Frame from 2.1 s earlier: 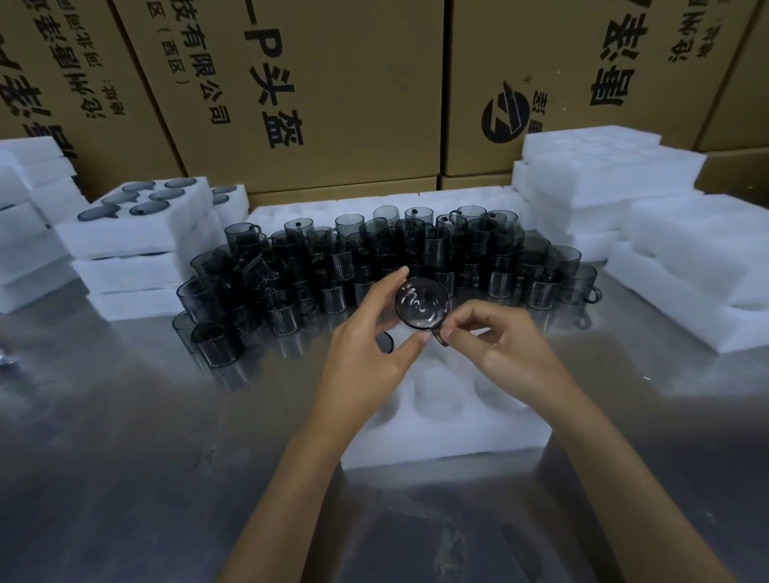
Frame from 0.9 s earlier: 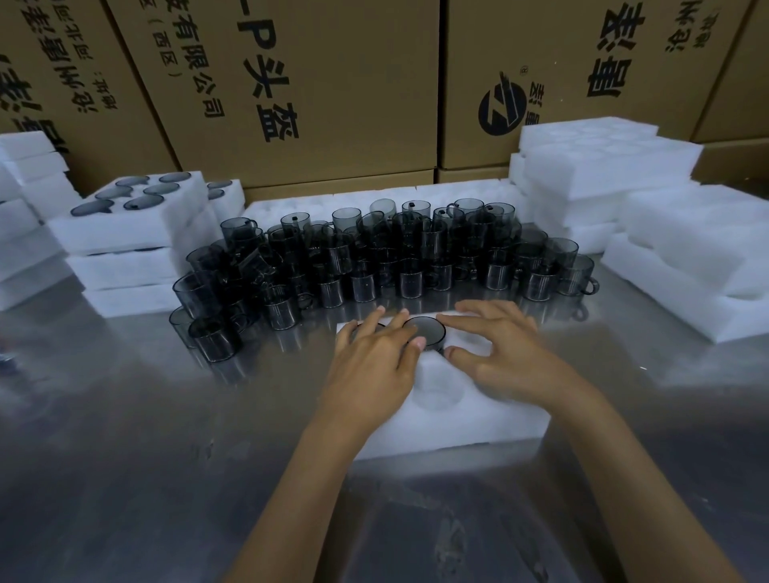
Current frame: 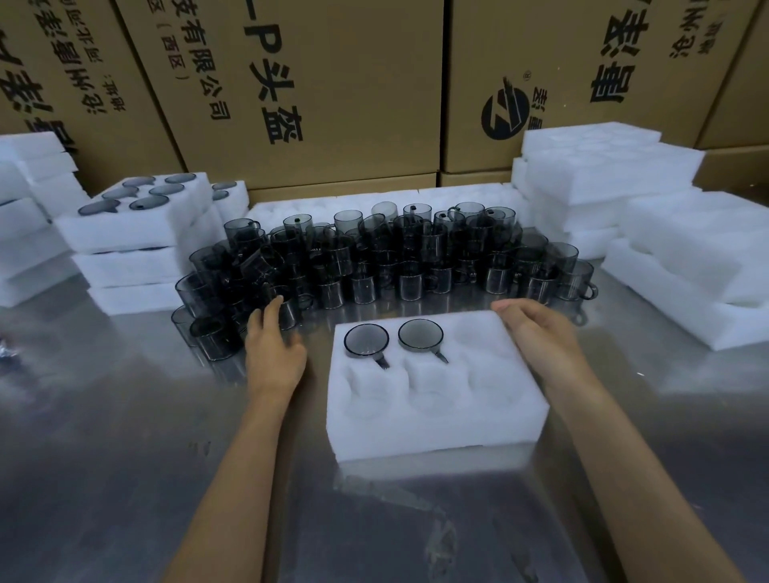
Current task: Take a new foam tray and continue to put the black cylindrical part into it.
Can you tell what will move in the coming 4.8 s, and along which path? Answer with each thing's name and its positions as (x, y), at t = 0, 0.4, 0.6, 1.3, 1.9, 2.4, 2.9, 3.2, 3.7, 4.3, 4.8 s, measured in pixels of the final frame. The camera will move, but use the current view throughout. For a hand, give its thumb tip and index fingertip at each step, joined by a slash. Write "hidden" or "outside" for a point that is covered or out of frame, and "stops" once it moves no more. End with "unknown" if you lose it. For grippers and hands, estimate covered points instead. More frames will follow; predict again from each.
smoky black glass cup: (284, 311) (291, 302) (339, 274) (428, 296) (480, 314) (478, 327) stops
smoky black glass cup: hidden hidden hidden hidden hidden hidden (270, 274) (267, 280) (331, 289) (359, 302) (362, 344)
left hand: (294, 337)/(281, 301) (315, 311)/(285, 289) (361, 300)/(314, 242) (436, 331)/(417, 262) (483, 337)/(465, 280) (464, 330)/(460, 302) (278, 293)/(271, 266) (265, 277)/(267, 277) (312, 293)/(309, 292) (327, 304)/(333, 275) (336, 314)/(351, 310)
right hand: (500, 310)/(486, 310) (500, 303)/(490, 297) (464, 297)/(459, 279) (447, 321)/(452, 324) (495, 331)/(484, 313) (492, 343)/(477, 311) (500, 315)/(490, 307) (497, 313)/(488, 308) (467, 294)/(464, 273) (356, 334)/(362, 278) (339, 368)/(355, 317)

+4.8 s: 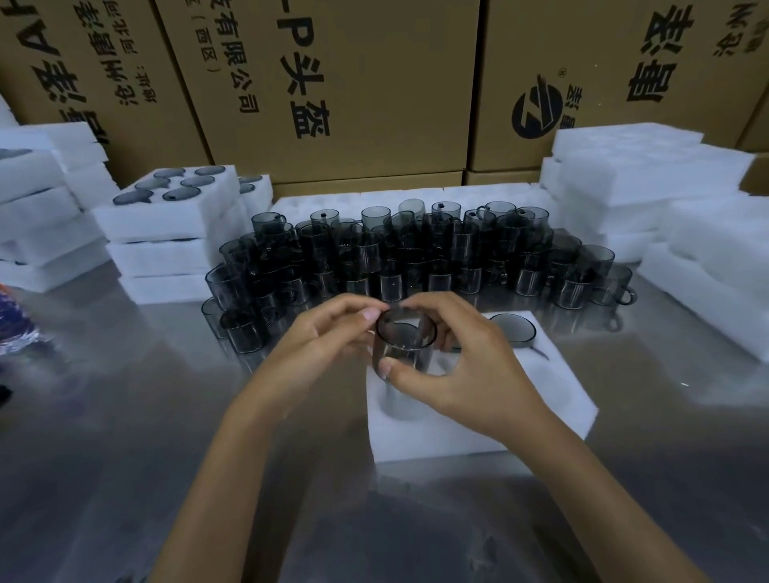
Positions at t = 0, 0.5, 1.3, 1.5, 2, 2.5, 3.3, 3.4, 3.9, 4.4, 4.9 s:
smoky black glass cup: (404, 343) (408, 380) (406, 392) stops
smoky black glass cup: (226, 284) (226, 284) (226, 284) (226, 284) (226, 284) (226, 284) (230, 290) (232, 288) (423, 264) (469, 299) (478, 372)
left hand: (378, 311)/(390, 307) (389, 357)/(392, 337) (391, 377)/(382, 340) (386, 379)/(379, 337) (388, 377)/(382, 339) (385, 381)/(380, 340) (240, 299)/(224, 277) (241, 297)/(234, 287) (444, 276)/(395, 208) (475, 334)/(445, 250) (441, 347)/(454, 338)
right hand: (381, 366)/(398, 315) (384, 418)/(416, 362) (401, 404)/(387, 322) (401, 404)/(402, 301) (411, 357)/(406, 320) (403, 357)/(405, 316) (419, 324)/(408, 330) (421, 323)/(409, 328) (440, 283)/(450, 242) (464, 332)/(465, 277) (478, 378)/(469, 356)

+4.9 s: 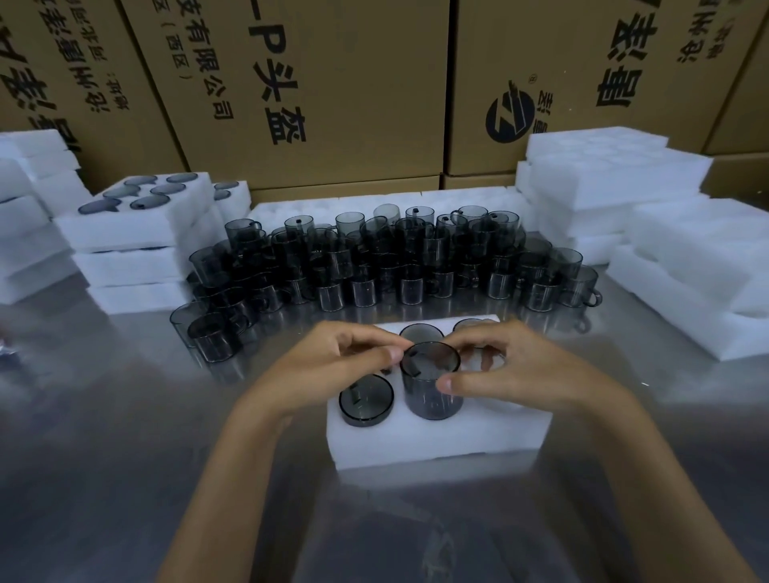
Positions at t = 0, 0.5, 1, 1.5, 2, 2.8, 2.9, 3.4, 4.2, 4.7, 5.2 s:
smoky black glass cup: hidden hidden (437, 252) (437, 252) (437, 252) (439, 253) (442, 253) (475, 278) (491, 369) (497, 373) (490, 375)
left hand: (400, 354)/(414, 344) (412, 345)/(413, 351) (423, 383)/(382, 307) (417, 383)/(375, 307) (420, 379)/(386, 296) (436, 258)/(435, 249) (441, 259)/(441, 252) (465, 308)/(464, 262) (485, 370)/(485, 321) (485, 361)/(485, 332) (475, 362)/(472, 335)
right hand: (435, 384)/(426, 362) (441, 349)/(430, 319) (449, 371)/(449, 302) (438, 373)/(453, 305) (436, 366)/(457, 311) (538, 311)/(521, 314) (536, 312)/(522, 314) (477, 311)/(493, 244) (484, 398)/(480, 340) (502, 408)/(486, 345) (489, 377)/(482, 304)

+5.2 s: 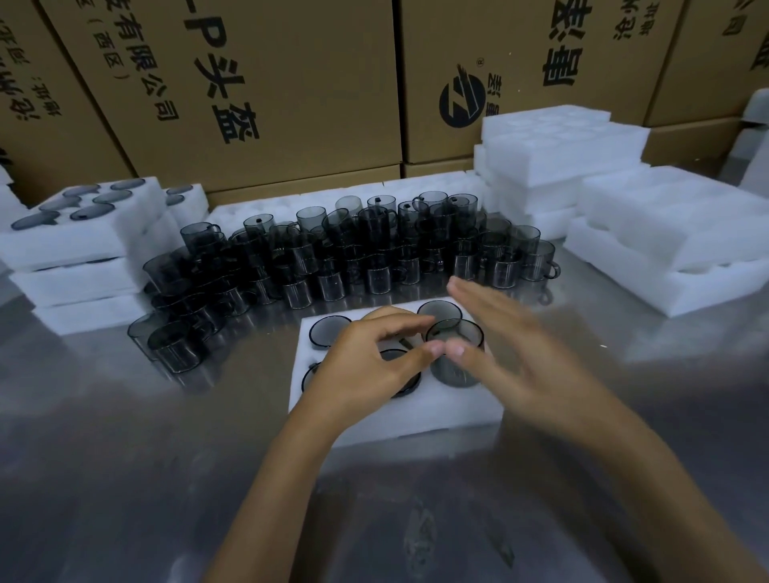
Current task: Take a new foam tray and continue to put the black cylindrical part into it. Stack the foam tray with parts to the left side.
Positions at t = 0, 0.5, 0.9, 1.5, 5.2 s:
white foam tray: (396, 376) (396, 376) (396, 376) (396, 373) (49, 372)
smoky black glass cup: (455, 351) (455, 359) (449, 361) (102, 312) (102, 312)
left hand: (440, 341)/(436, 315) (446, 362)/(441, 331) (443, 364)/(440, 340) (345, 338)/(316, 304) unknown
right hand: (450, 351)/(441, 283) (454, 395)/(448, 334) (451, 393)/(443, 345) (490, 352)/(471, 359) (130, 345)/(124, 367)

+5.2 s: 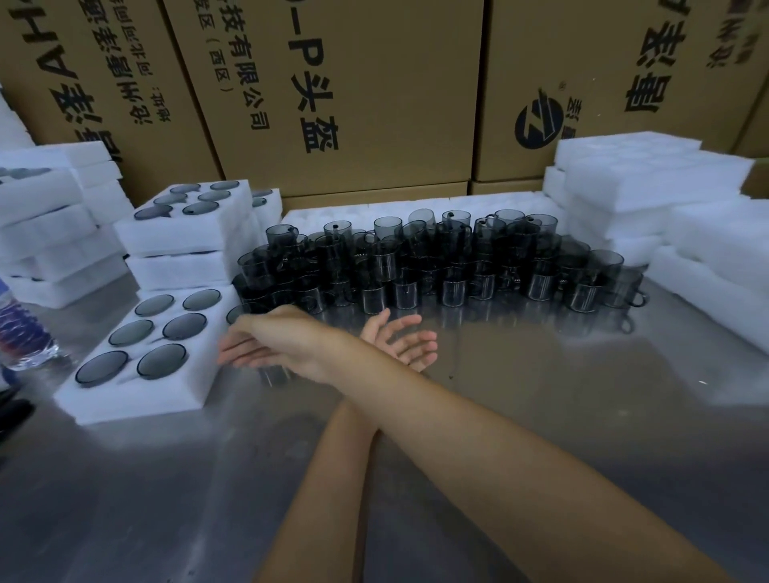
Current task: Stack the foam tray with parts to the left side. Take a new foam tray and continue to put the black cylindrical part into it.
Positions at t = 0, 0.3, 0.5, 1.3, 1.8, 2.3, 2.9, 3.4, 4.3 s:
white foam tray: (723, 244) (723, 244) (723, 244) outside outside (536, 364) (504, 381) stops
smoky black glass cup: (585, 295) (585, 295) (585, 295) (585, 295) (585, 295) (585, 295) (585, 295) (589, 297) (615, 333)
right hand: (239, 332)/(227, 352) (382, 272)/(367, 282) (464, 275)/(454, 281) (722, 287)/(761, 244) (710, 296)/(738, 246) (603, 382)/(560, 349) (582, 333)/(572, 320) (576, 311)/(592, 283) (594, 341)/(640, 304)

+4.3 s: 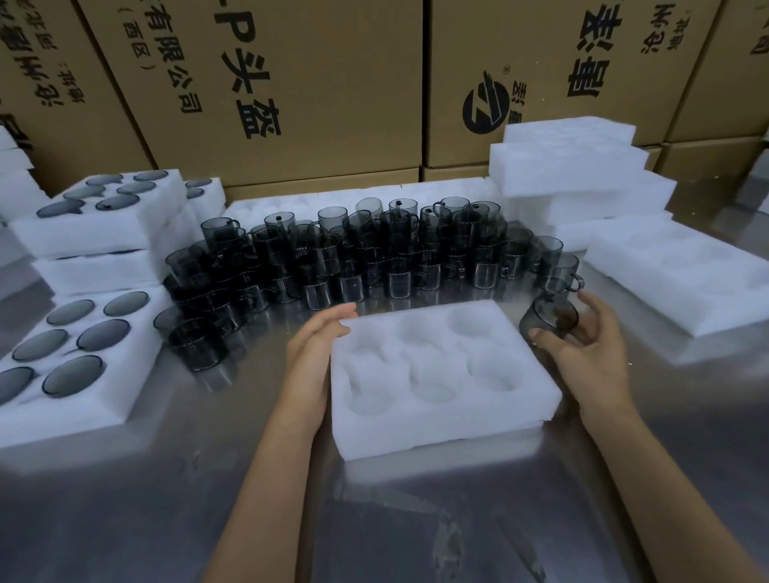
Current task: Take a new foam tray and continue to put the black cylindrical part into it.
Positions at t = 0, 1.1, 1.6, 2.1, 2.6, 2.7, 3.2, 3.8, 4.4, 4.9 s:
smoky black glass cup: (549, 320) (384, 319) (366, 361) (366, 385) (370, 393) stops
smoky black glass cup: (198, 345) (198, 345) (198, 345) (198, 345) (198, 345) (198, 345) (197, 342) (378, 296) (372, 295) (362, 321)
left hand: (347, 332)/(358, 310) (353, 312)/(355, 270) (346, 324)/(351, 311) (351, 353)/(345, 326) (355, 362)/(339, 326) (353, 362)/(339, 326) (231, 362)/(199, 339) (391, 325)/(363, 268) (368, 326)/(362, 262) (350, 304)/(351, 284)
right hand: (529, 328)/(571, 290) (387, 349)/(377, 290) (365, 387)/(357, 333) (363, 417)/(356, 362) (361, 390)/(343, 332) (358, 391)/(342, 339) (373, 330)/(366, 324) (406, 307)/(399, 273) (398, 319)/(393, 316) (377, 347)/(381, 343)

